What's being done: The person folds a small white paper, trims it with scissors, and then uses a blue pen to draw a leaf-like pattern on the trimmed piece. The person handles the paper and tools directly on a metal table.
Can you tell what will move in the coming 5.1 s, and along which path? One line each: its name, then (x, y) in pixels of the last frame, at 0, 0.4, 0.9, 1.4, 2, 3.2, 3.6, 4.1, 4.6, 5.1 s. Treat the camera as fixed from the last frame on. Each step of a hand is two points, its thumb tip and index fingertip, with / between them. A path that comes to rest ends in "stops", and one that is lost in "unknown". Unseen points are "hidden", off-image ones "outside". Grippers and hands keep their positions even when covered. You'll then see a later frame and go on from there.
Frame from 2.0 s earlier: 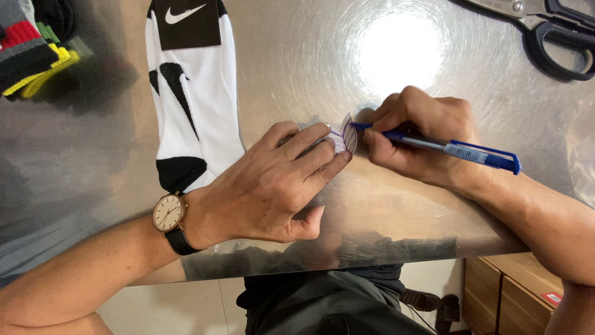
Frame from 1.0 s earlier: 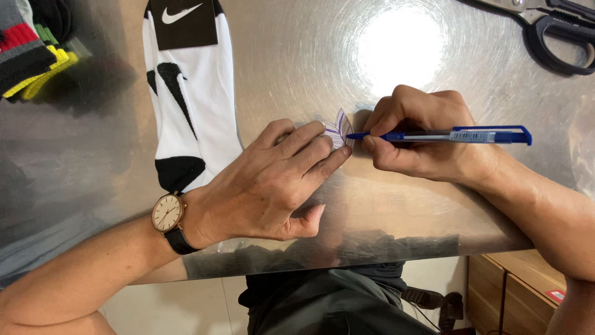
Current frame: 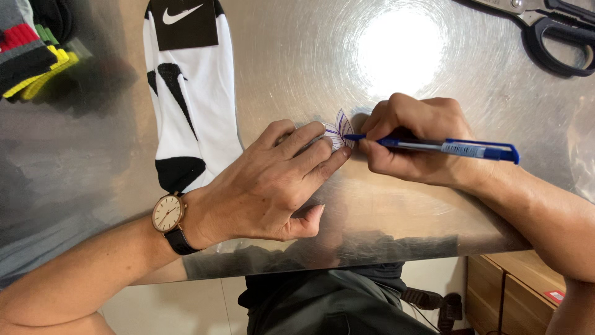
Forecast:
blue ballpoint pen: (431, 146) (436, 138) (436, 135) (457, 127) (442, 132) (444, 126) (444, 126) (440, 138) stops
small leaf-shaped white paper with blue lines: (339, 133) (340, 133) (340, 132) (345, 134) (353, 142) stops
left hand: (312, 206)/(340, 151) (311, 205)/(340, 150) (310, 204)/(340, 149) (309, 201)/(342, 150) (311, 202)/(333, 162) (311, 201)/(334, 159) (310, 201)/(332, 159) (310, 201)/(317, 173) stops
right hand: (362, 149)/(382, 134) (365, 136)/(387, 123) (365, 135)/(386, 122) (373, 140)/(393, 133) (371, 153)/(388, 142) (372, 143)/(390, 133) (371, 141)/(390, 132) (368, 160)/(389, 147) (369, 156)/(387, 145) (369, 152)/(387, 141)

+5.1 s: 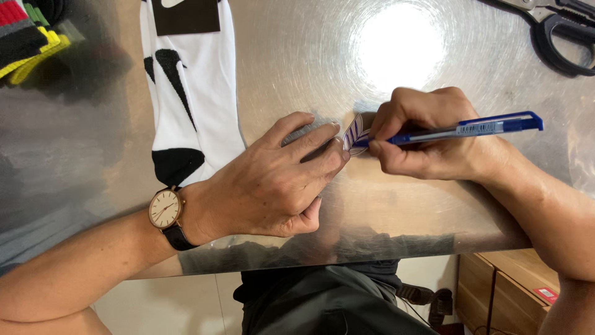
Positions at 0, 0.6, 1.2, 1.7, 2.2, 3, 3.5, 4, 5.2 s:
blue ballpoint pen: (448, 133) (445, 131) (457, 133) (441, 140) (439, 139) (439, 141) (441, 143) (442, 137) (440, 136)
small leaf-shaped white paper with blue lines: (354, 137) (355, 137) (357, 134) (340, 135) stops
left hand: (312, 196)/(321, 167) (310, 195)/(326, 164) (307, 201)/(340, 152) (308, 195)/(332, 156) (308, 195)/(327, 161) (307, 195)/(331, 157) stops

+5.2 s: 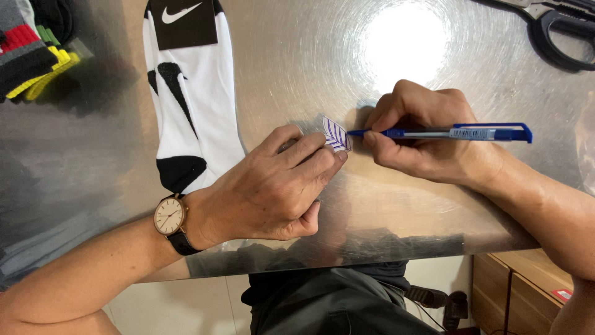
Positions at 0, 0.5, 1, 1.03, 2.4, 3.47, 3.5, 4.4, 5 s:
blue ballpoint pen: (440, 134) (454, 125) (451, 130) (451, 130) (438, 124) (437, 128) (439, 128) (454, 115) (443, 141)
small leaf-shaped white paper with blue lines: (336, 136) (337, 133) (334, 136) (333, 136) (334, 136) (334, 136) (333, 136) (340, 144) (348, 148)
left hand: (308, 199)/(332, 158) (302, 187)/(327, 144) (301, 189)/(329, 149) (301, 189)/(330, 149) (305, 191)/(331, 153) (304, 190)/(326, 156) (304, 190)/(324, 157) (314, 199)/(329, 157) (318, 200)/(325, 166)
right hand: (369, 145)/(385, 133) (377, 138)/(395, 130) (374, 141)/(392, 133) (373, 141)/(392, 133) (366, 139)/(383, 130) (368, 143)/(387, 134) (369, 145)/(388, 136) (378, 129)/(391, 123) (369, 154)/(385, 142)

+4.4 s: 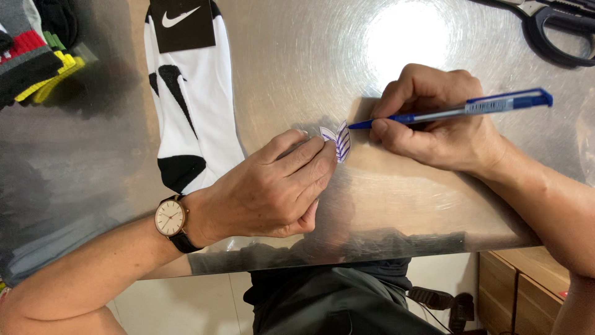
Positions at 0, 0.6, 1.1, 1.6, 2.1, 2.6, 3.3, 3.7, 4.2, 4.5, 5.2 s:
blue ballpoint pen: (450, 113) (439, 138) (440, 140) (437, 139) (438, 135) (430, 133) (436, 132) (452, 133) (433, 149) (436, 153) (438, 148)
left hand: (312, 197)/(326, 156) (315, 198)/(323, 164) (315, 193)/(322, 164) (315, 196)/(317, 169) (315, 198)/(313, 167) (315, 196)/(308, 170) (315, 198)/(304, 175) (313, 200)/(312, 167) (310, 203)/(315, 175) (313, 205)/(316, 177) (313, 205)/(310, 178)
right hand: (374, 127)/(387, 121) (366, 152)/(382, 140) (364, 153)/(382, 142) (362, 150)/(382, 137) (361, 145)/(379, 131) (363, 137)/(380, 123) (365, 142)/(384, 132) (375, 143)/(394, 134) (362, 154)/(382, 141) (361, 152)/(384, 140) (365, 139)/(388, 126)

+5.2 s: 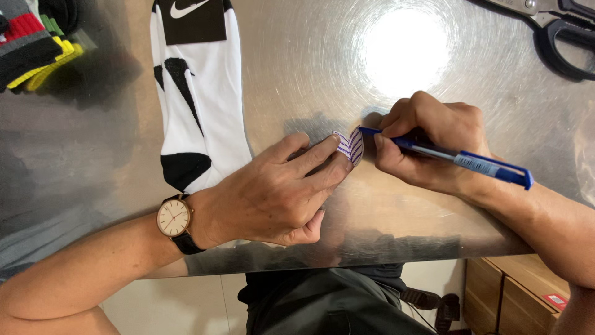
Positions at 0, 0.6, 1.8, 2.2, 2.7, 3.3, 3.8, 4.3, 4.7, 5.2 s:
blue ballpoint pen: (444, 155) (454, 126) (439, 142) (460, 133) (452, 135) (450, 134) (450, 141) (457, 138) (448, 145) (446, 148)
left hand: (316, 208)/(314, 180) (314, 206)/(339, 161) (315, 207)/(324, 172) (312, 208)/(321, 175) (314, 210)/(326, 173) (313, 208)/(338, 161) (310, 209)/(338, 164) (313, 209)/(335, 158) stops
right hand: (371, 143)/(395, 131) (382, 131)/(398, 126) (371, 149)/(389, 140) (379, 140)/(398, 135) (375, 146)/(395, 141) (377, 144)/(395, 137) (373, 151)/(394, 147) (379, 149)/(396, 142) (372, 157)/(393, 151) (373, 158)/(394, 152)

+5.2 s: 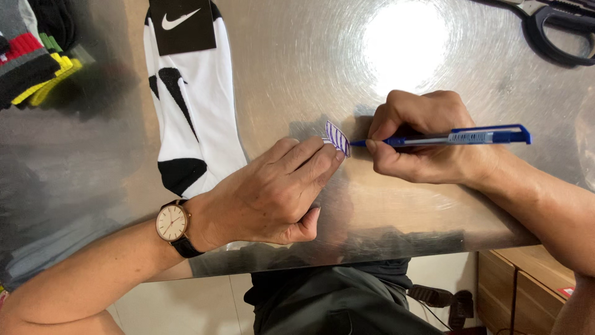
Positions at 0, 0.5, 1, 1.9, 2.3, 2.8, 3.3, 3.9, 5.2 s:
blue ballpoint pen: (440, 140) (440, 140) (440, 145) (454, 123) (444, 142) (427, 159) (427, 168) (458, 153) (423, 166)
small leaf-shaped white paper with blue lines: (336, 139) (335, 139) (335, 139) (351, 148) (355, 150) (352, 148) (354, 148) (358, 149) (350, 142)
left hand: (310, 208)/(327, 157) (311, 208)/(327, 156) (309, 208)/(326, 155) (313, 212)/(335, 162) (312, 214)/(333, 163) (311, 212)/(330, 167) (313, 216)/(328, 170) (312, 216)/(334, 163) (316, 218)/(334, 165)
right hand: (367, 154)/(388, 147) (367, 156)/(389, 149) (369, 158)/(390, 152) (378, 140)/(397, 133) (367, 156)/(387, 147) (357, 169)/(380, 155) (360, 162)/(380, 152) (372, 138)/(394, 132) (356, 162)/(375, 153)

